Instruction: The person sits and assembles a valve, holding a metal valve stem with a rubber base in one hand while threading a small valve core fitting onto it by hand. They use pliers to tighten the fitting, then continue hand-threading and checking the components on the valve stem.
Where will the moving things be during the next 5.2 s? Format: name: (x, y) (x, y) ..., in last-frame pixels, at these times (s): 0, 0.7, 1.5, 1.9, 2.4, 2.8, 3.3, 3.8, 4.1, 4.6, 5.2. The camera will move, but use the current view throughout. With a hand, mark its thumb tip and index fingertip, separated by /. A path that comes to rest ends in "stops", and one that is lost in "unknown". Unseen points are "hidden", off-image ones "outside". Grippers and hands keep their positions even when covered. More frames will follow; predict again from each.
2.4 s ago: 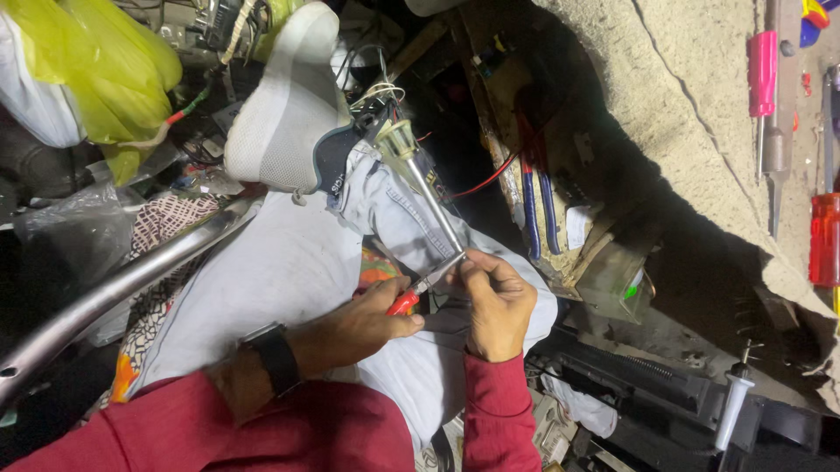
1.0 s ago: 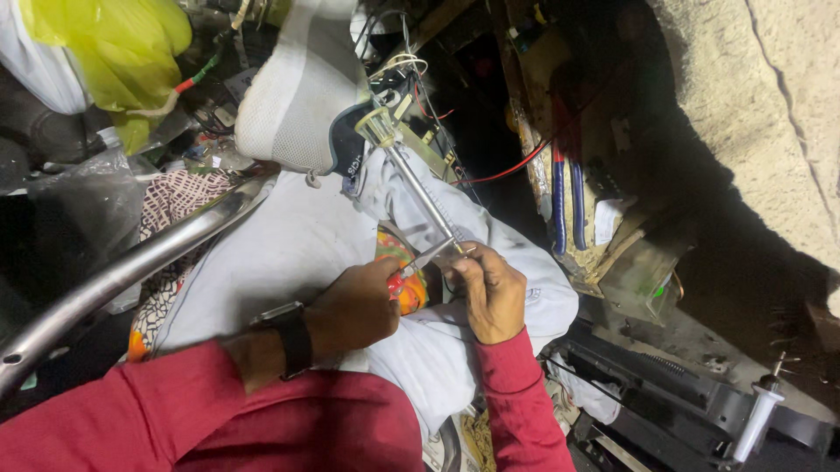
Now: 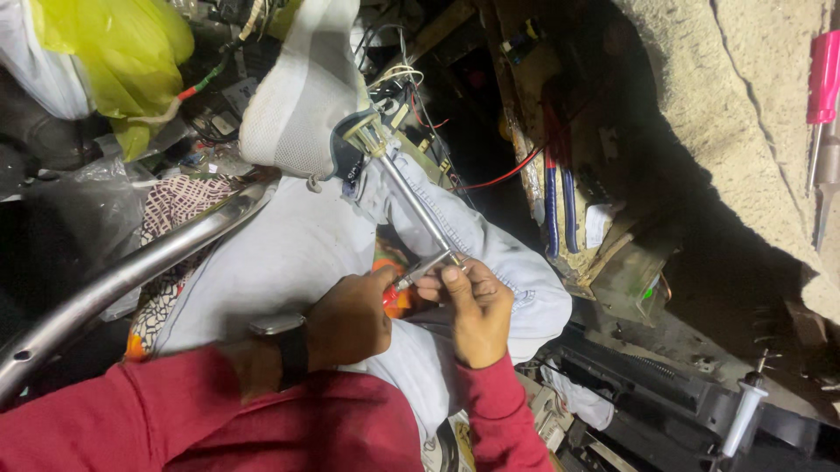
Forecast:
metal valve stem with beige cone base: (404, 191) (390, 191) (394, 198) (389, 202) (389, 199) (389, 202) (411, 211) (419, 212) (467, 205) (491, 244) (504, 257)
red-handled pliers: (398, 287) (393, 287) (395, 289) (394, 291) (392, 289) (391, 291) (401, 303) (405, 307) (405, 321) (501, 224) outside
left hand: (383, 315)/(390, 288) (373, 317)/(390, 272) (371, 322)/(386, 289) (369, 322)/(387, 290) (366, 318)/(385, 288) (365, 320)/(383, 290) (374, 329)/(389, 305) (385, 330)/(399, 299) (386, 349)/(402, 295) unknown
right hand: (451, 266)/(438, 264) (447, 264)/(436, 274) (439, 274)/(440, 280) (440, 273)/(437, 282) (435, 277)/(436, 283) (434, 276)/(437, 287) (451, 296)/(450, 262) (468, 284)/(459, 273) (506, 281)/(487, 272) (513, 331)/(499, 319) (514, 348)/(498, 336)

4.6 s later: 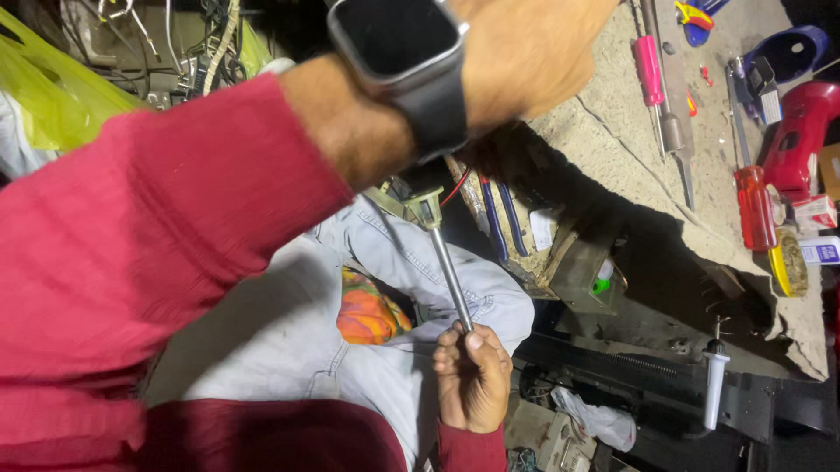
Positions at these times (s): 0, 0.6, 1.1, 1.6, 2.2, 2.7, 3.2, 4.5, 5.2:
metal valve stem with beige cone base: (444, 260) (460, 271) (429, 279) (426, 287) (423, 276) (422, 277) (416, 279) (404, 287) (339, 326)
red-handled pliers: (430, 231) outside stops
right hand: (477, 338)/(463, 329) (483, 355)/(467, 347) (443, 365)/(446, 337) (449, 371)/(427, 364) (455, 352)/(424, 356) (455, 356)/(424, 367) (452, 367)/(426, 375) (434, 380)/(403, 338) (436, 280)/(417, 257)

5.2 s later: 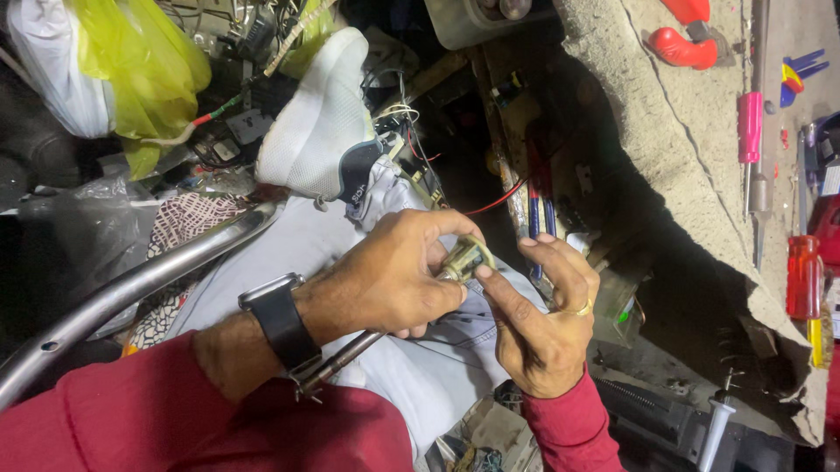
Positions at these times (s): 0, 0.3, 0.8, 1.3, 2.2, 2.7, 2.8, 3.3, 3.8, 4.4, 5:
metal valve stem with beige cone base: (391, 324) (396, 329) (396, 329) (402, 331) (483, 295) (466, 304) (467, 305) (467, 307) (398, 352) (408, 355) (462, 315)
left hand: (459, 292)/(480, 256) (460, 302)/(484, 268) (461, 310)/(484, 267) (471, 311)/(491, 268) (479, 317)/(501, 263) (487, 309)/(506, 257) (483, 314)/(497, 266) (482, 318)/(501, 269) (473, 321)/(493, 268) (489, 326)/(506, 282) (483, 317)/(495, 262)
right hand: (490, 294)/(483, 270) (490, 296)/(482, 278) (491, 307)/(503, 291) (492, 314)/(508, 294) (490, 304)/(501, 296) (501, 318)/(519, 307) (493, 323)/(514, 304) (473, 345)/(500, 302) (502, 363)/(533, 311) (511, 342)/(583, 311) (492, 311)/(538, 283)

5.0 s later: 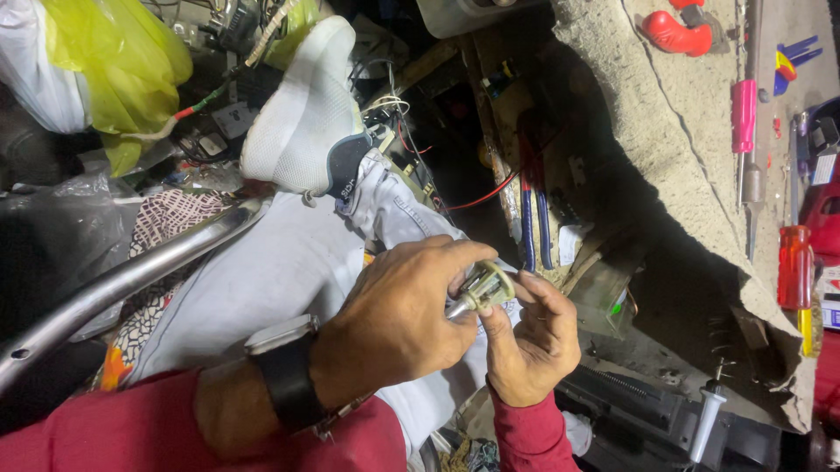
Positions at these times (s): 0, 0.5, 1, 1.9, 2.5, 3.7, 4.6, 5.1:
metal valve stem with beige cone base: (454, 311) (450, 306) (455, 312) (393, 365) (393, 361) (423, 263) (416, 267) (429, 272)
left hand: (474, 313)/(487, 256) (471, 310)/(491, 265) (466, 323)/(488, 269) (463, 332)/(484, 281) (460, 323)/(484, 277) (451, 198)/(425, 162) (453, 207)/(428, 166) (456, 230)/(438, 169)
right hand: (485, 305)/(530, 276) (488, 310)/(502, 297) (488, 325)/(488, 307) (501, 331)/(516, 315) (498, 318)/(516, 304) (436, 348)/(424, 333) (434, 368)/(400, 335) (444, 361)/(422, 333)

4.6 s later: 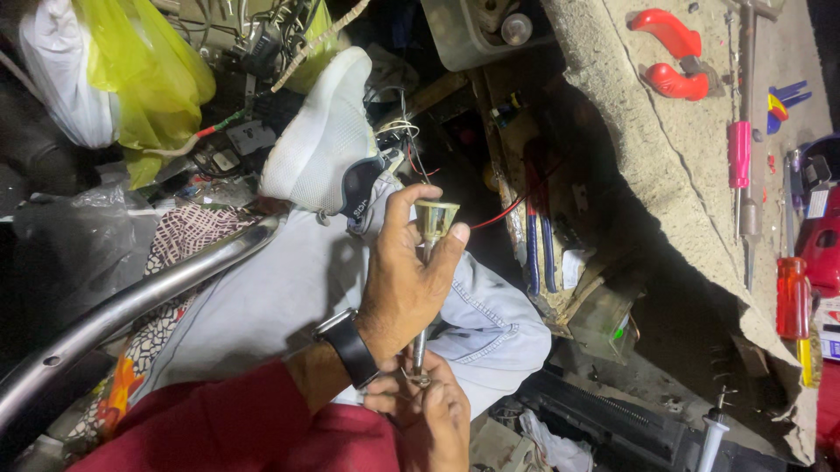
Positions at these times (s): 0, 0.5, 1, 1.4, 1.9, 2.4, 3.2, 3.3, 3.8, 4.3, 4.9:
metal valve stem with beige cone base: (425, 288) (437, 293) (439, 293) (429, 299) (396, 340) (396, 357) (390, 365) (389, 360) (392, 361) (391, 367) (397, 358)
left hand: (463, 231)/(439, 192) (465, 254)/(450, 196) (471, 247)/(447, 201) (463, 249)/(452, 207) (456, 297)/(469, 262) (458, 308)/(469, 273) (448, 330)/(468, 306) (453, 333)/(472, 306) (457, 340)/(478, 306) (455, 339)/(477, 303) (461, 329)/(476, 296)
right hand: (440, 389)/(406, 355) (449, 382)/(427, 353) (451, 366)/(419, 357) (410, 390)/(422, 349) (487, 336)/(553, 306) (494, 308)/(524, 298) (493, 320)/(510, 335) (501, 326)/(527, 330) (522, 342)/(561, 337) (497, 329)/(510, 342) (512, 346)/(545, 332)

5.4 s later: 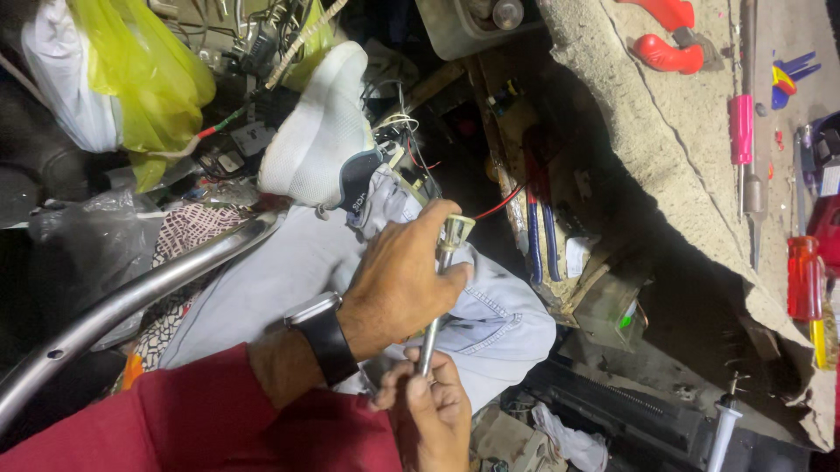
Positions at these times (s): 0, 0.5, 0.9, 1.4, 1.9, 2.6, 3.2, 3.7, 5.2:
metal valve stem with beige cone base: (440, 294) (442, 292) (443, 292) (451, 300) (437, 271) (466, 231) (462, 218) (467, 237) (464, 263)
left hand: (466, 266)/(453, 212) (466, 264)/(455, 196) (460, 261)/(439, 198) (471, 266)/(461, 224) (467, 214)/(431, 176) (503, 166)/(469, 134) (511, 144)/(468, 118) (526, 180)/(486, 134) (523, 197)/(488, 168)
right hand: (427, 377)/(411, 347) (429, 372)/(423, 349) (427, 371)/(434, 350) (431, 374)/(441, 358) (427, 352)/(443, 343) (464, 335)/(459, 306) (445, 330)/(474, 305) (441, 326)/(450, 311) (436, 347)/(448, 339)

